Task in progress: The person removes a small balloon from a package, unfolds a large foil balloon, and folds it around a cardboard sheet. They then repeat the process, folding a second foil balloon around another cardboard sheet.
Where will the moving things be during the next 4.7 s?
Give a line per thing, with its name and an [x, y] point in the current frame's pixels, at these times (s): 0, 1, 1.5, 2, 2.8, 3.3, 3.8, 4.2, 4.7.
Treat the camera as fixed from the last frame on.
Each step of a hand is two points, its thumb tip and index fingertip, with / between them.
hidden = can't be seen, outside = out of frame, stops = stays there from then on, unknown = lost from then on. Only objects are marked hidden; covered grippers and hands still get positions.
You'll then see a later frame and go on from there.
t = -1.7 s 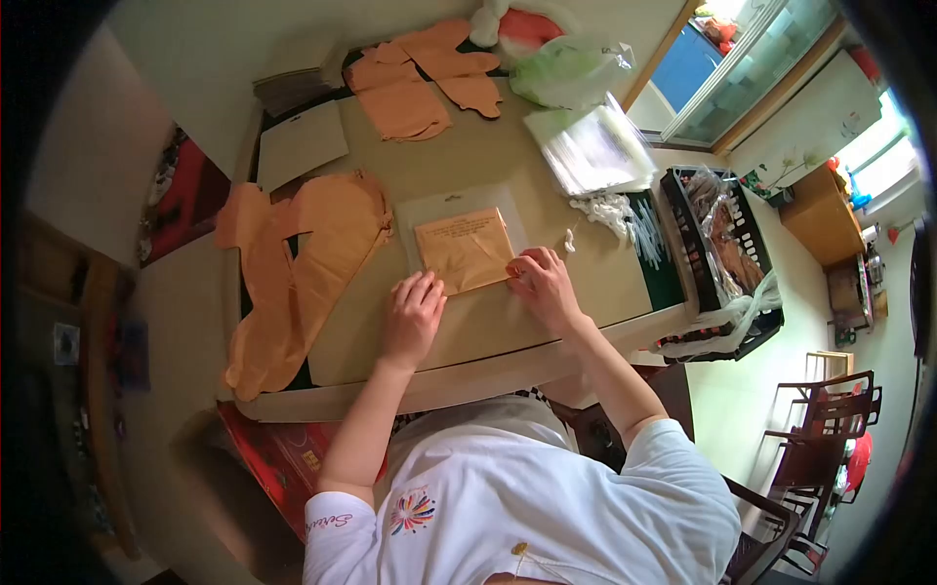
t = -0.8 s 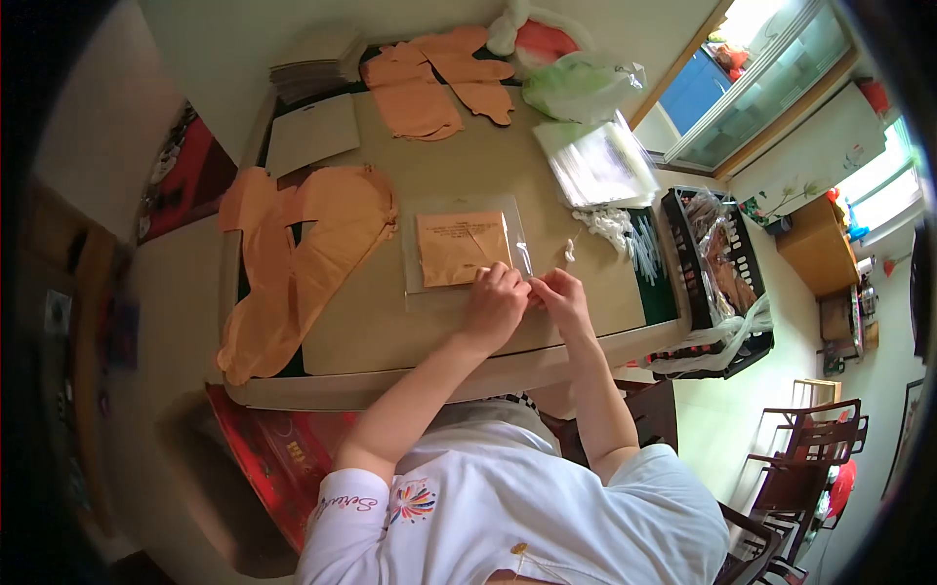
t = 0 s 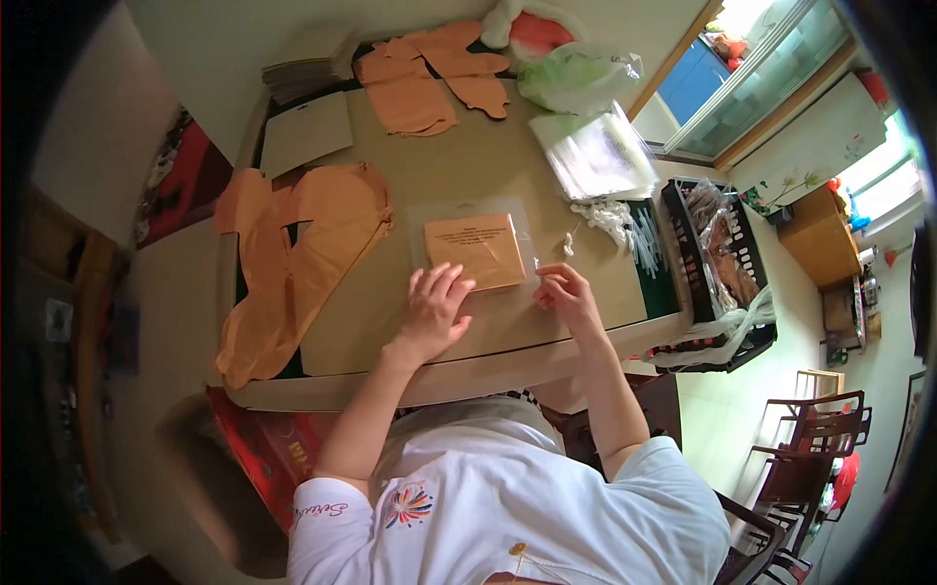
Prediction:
clear packet with folded rose-gold balloon and card: [473, 250] [467, 257] [469, 257] [474, 254] [470, 255] [458, 255] [288, 310] [190, 479] [235, 451]
left hand: [466, 312]/[468, 291] [431, 298]/[426, 298] [413, 294]/[409, 286] [422, 253]/[421, 256] [408, 270]/[402, 264] [391, 262]/[372, 227] [236, 318]/[242, 307] [165, 492]/[166, 492] [234, 464]/[234, 463]
right hand: [542, 277]/[538, 273] [522, 283]/[526, 280] [543, 273]/[538, 255] [542, 269]/[538, 254] [529, 259]/[521, 239] [515, 265]/[508, 244] [500, 269]/[497, 250] [501, 272]/[496, 258] [491, 275]/[487, 270]

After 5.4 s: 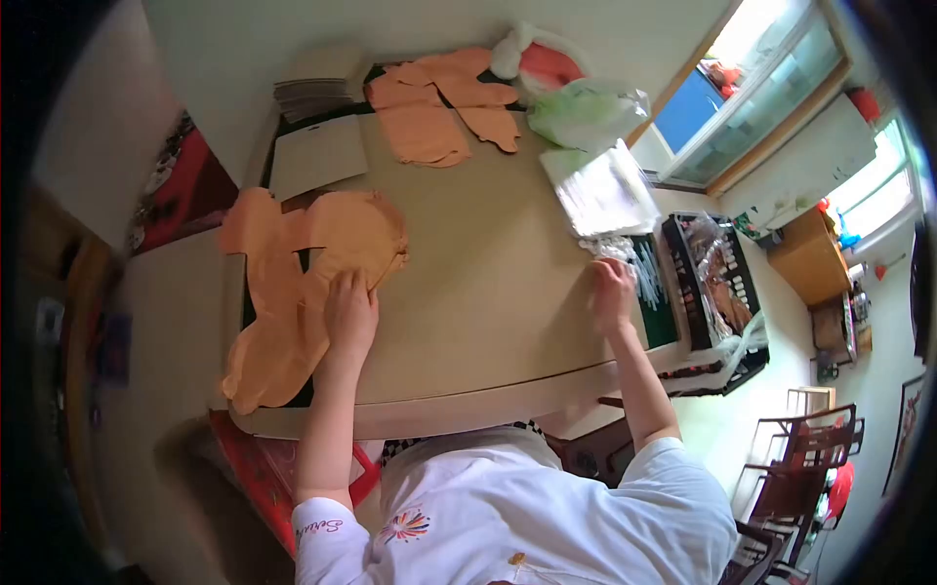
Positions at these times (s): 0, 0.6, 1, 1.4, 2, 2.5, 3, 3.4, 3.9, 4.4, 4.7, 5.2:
rose-gold foil balloon with triangular hole: [315, 288] [310, 289] [304, 288] [306, 287] [305, 286] [303, 287] [306, 290] [295, 257] [122, 337] [278, 213] [431, 269] [470, 272]
left hand: [370, 291]/[363, 275] [368, 284]/[361, 282] [364, 295]/[360, 278] [363, 293]/[358, 286] [348, 275]/[343, 272] [340, 269]/[335, 269] [359, 269]/[351, 257] [298, 246]/[287, 236] [59, 370]/[62, 379] [334, 252]/[330, 244] [482, 338]/[497, 328] [472, 359]/[486, 345]
right hand: [594, 275]/[591, 265] [430, 267]/[421, 259] [362, 220]/[349, 208] [336, 194]/[328, 182] [366, 273]/[357, 271] [374, 255]/[366, 240] [372, 266]/[362, 253] [333, 266]/[322, 248] [320, 268]/[311, 242] [370, 214]/[366, 207] [501, 203]/[496, 196] [515, 218]/[527, 186]

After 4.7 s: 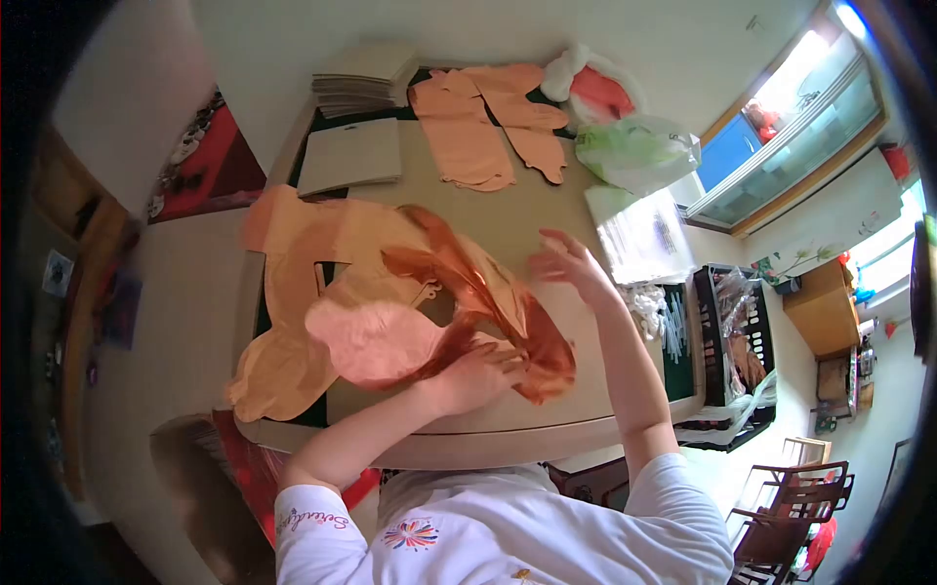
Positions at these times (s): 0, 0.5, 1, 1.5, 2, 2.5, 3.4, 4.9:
rose-gold foil balloon with triangular hole: [461, 300] [519, 300] [544, 284] [463, 308] stops
tapered rose-gold foil balloon: [523, 117] [523, 117] [523, 117] [523, 117] [523, 118] [525, 101] [534, 213] [515, 305]
left hand: [508, 382]/[523, 373] [494, 402]/[510, 388] [491, 399]/[500, 354] [508, 253]/[509, 229] [541, 186]/[539, 156] [536, 175]/[533, 158] [526, 222]/[522, 219] [518, 360]/[522, 324]
right hand: [545, 244]/[539, 232] [556, 259]/[571, 226] [573, 281]/[589, 246] [554, 165]/[557, 165] [539, 147]/[541, 150] [567, 90]/[573, 94] [557, 300]/[557, 279] [562, 304]/[568, 278]

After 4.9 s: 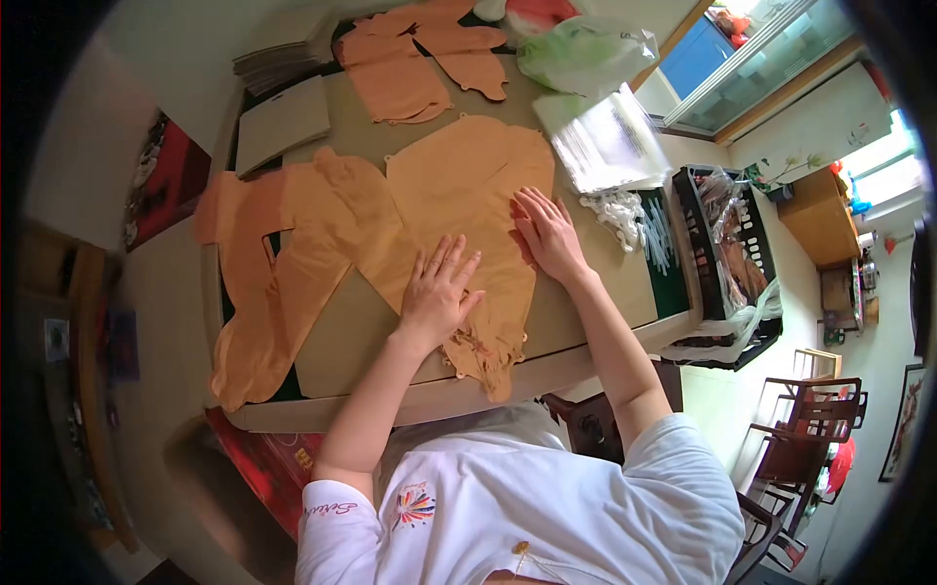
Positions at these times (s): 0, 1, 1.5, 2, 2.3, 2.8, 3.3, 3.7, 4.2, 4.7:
left hand: [480, 292]/[476, 253] [443, 313]/[433, 264] [445, 318]/[444, 280] [475, 316]/[479, 272] [470, 312]/[470, 268] [475, 313]/[472, 267] [399, 123]/[400, 112] [400, 118]/[398, 113] [392, 98]/[387, 101] [391, 105]/[383, 88]
right hand: [520, 224]/[521, 195] [487, 270]/[473, 235] [523, 240]/[522, 206] [528, 239]/[531, 204] [516, 226]/[517, 194] [517, 225]/[519, 194] [452, 130]/[445, 103] [417, 110]/[404, 95] [413, 104]/[406, 94] [410, 80]/[414, 86]

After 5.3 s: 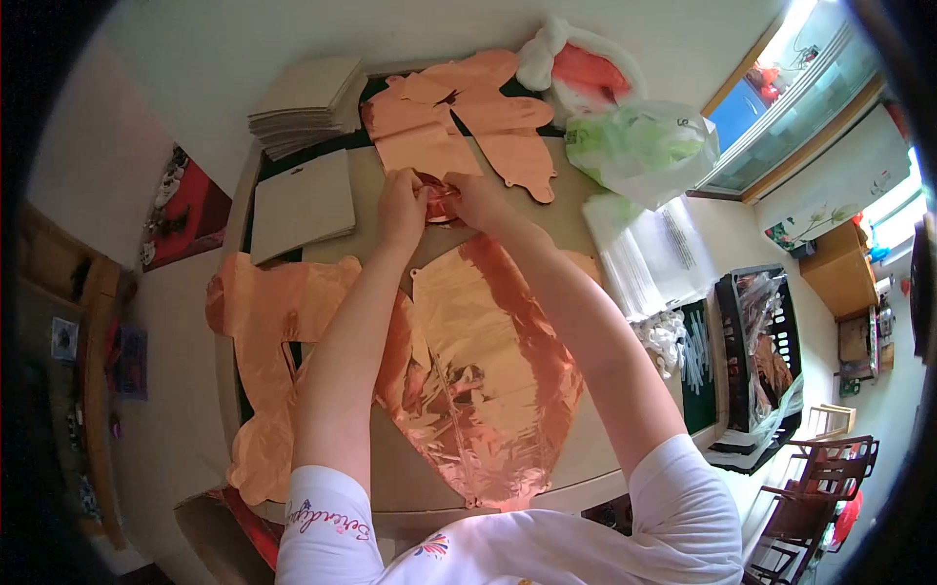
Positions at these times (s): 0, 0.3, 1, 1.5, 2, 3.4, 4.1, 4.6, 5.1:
long rose-gold foil balloon: [417, 143] [425, 145] [498, 56] [560, 315] [576, 519] [509, 563] [150, 352] [101, 338] [107, 334]
long rose-gold foil balloon: hidden hidden hidden [730, 256] [801, 482] [704, 498] [422, 168] [475, 65] [420, 135]
left hand: [424, 191]/[418, 182] [431, 192]/[425, 164] [433, 177]/[421, 154] [567, 374]/[546, 360] outside outside unknown
right hand: [444, 188]/[447, 187] [464, 141]/[461, 136] outside [861, 227]/[849, 193] unknown

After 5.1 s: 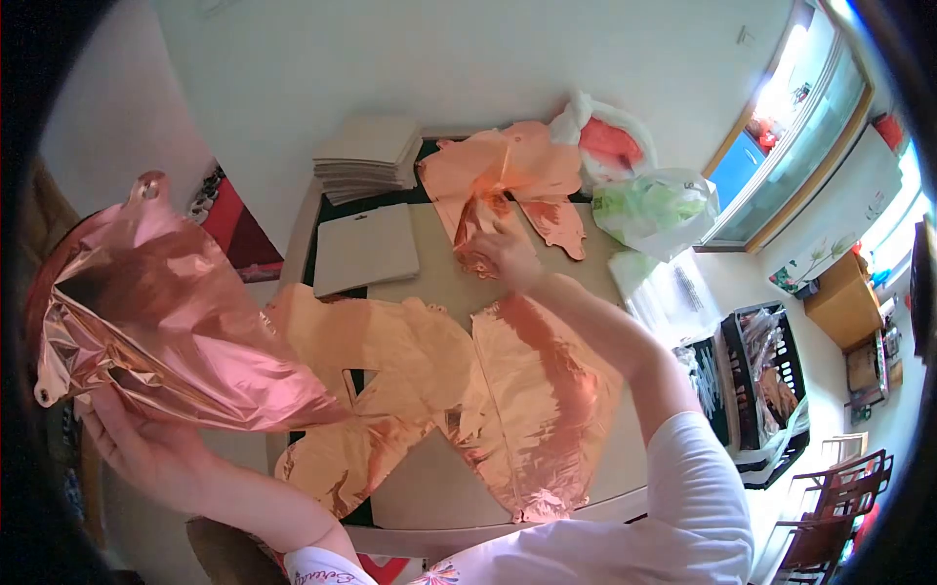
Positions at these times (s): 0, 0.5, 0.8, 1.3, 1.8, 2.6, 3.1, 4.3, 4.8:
long rose-gold foil balloon: [190, 322] [197, 323] [235, 317] [611, 468] [551, 422] stops
long rose-gold foil balloon: [480, 197] [470, 195] [475, 218] stops
left hand: [92, 388]/[81, 363] [96, 392]/[88, 369] [134, 364]/[120, 340] [555, 527]/[571, 519] [517, 501]/[524, 495] [494, 479]/[495, 453] [492, 477]/[494, 452] unknown
right hand: [482, 260]/[467, 249] [481, 259]/[465, 244] [470, 348]/[435, 300] [568, 292]/[562, 267] [588, 386]/[590, 358] [593, 403]/[594, 381] stops

